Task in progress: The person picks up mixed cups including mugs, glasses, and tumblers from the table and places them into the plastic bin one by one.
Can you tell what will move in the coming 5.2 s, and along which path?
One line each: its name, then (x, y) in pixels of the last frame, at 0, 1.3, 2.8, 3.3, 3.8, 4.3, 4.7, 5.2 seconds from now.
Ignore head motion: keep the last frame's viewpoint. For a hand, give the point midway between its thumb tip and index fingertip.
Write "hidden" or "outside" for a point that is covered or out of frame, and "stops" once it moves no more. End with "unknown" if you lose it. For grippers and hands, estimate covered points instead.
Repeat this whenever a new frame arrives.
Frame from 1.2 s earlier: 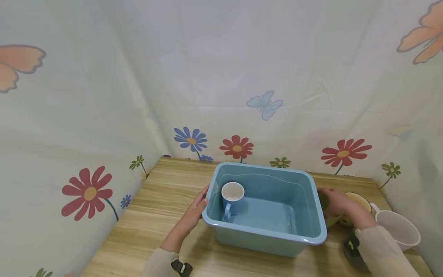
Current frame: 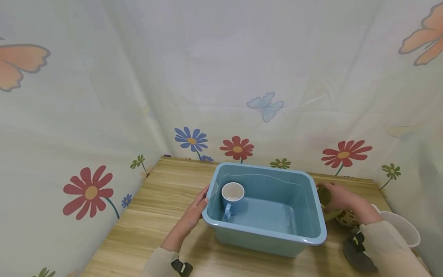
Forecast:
yellow-green mug: (327, 204) (331, 189) (344, 186) (338, 184) (325, 184) (311, 184) (304, 183) (293, 185)
right hand: (313, 197) (325, 185) (334, 181) (326, 180) (315, 180) (300, 182) (293, 181) (283, 183)

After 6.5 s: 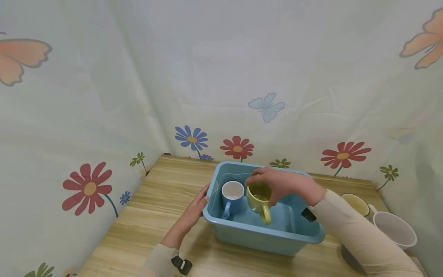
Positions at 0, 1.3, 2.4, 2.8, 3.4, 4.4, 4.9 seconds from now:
yellow-green mug: (259, 198) (246, 207) (241, 209) (240, 209) (239, 210) (236, 211) (233, 212)
right hand: (251, 196) (239, 204) (234, 206) (233, 208) (232, 207) (230, 208) (226, 210)

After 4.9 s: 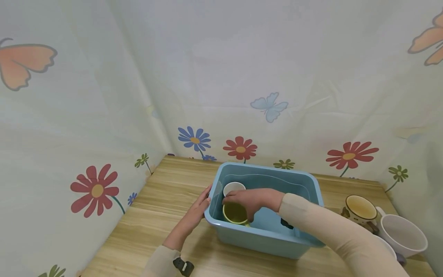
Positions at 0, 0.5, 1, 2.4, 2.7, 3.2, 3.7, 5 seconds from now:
right hand: (229, 211) (226, 213) (224, 214) (227, 212) (230, 205) (236, 193) (248, 188) (277, 191)

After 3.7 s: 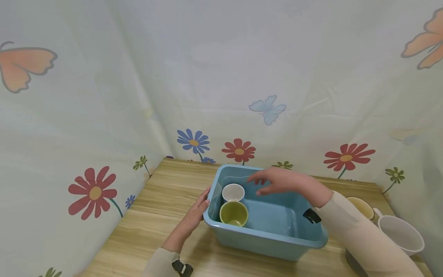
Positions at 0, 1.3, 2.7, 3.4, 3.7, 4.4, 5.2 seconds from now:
right hand: (247, 189) (276, 192) (318, 208) (328, 216) (329, 220) (338, 230) (351, 236)

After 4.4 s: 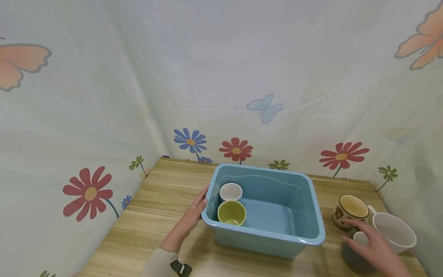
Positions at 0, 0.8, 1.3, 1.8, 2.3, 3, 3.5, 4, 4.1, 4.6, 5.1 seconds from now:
right hand: (334, 227) (346, 233) (349, 234) (351, 239) (350, 239) (352, 243) (352, 244) (351, 244) (351, 245) (351, 246) (349, 248)

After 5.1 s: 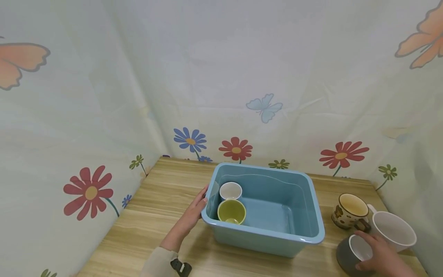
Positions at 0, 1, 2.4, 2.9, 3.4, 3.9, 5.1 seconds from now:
gray mug with white interior: (356, 255) (355, 257) (358, 238) (356, 227) (357, 216) (355, 208) (326, 187)
right hand: (349, 247) (346, 250) (351, 230) (349, 219) (350, 209) (349, 201) (318, 183)

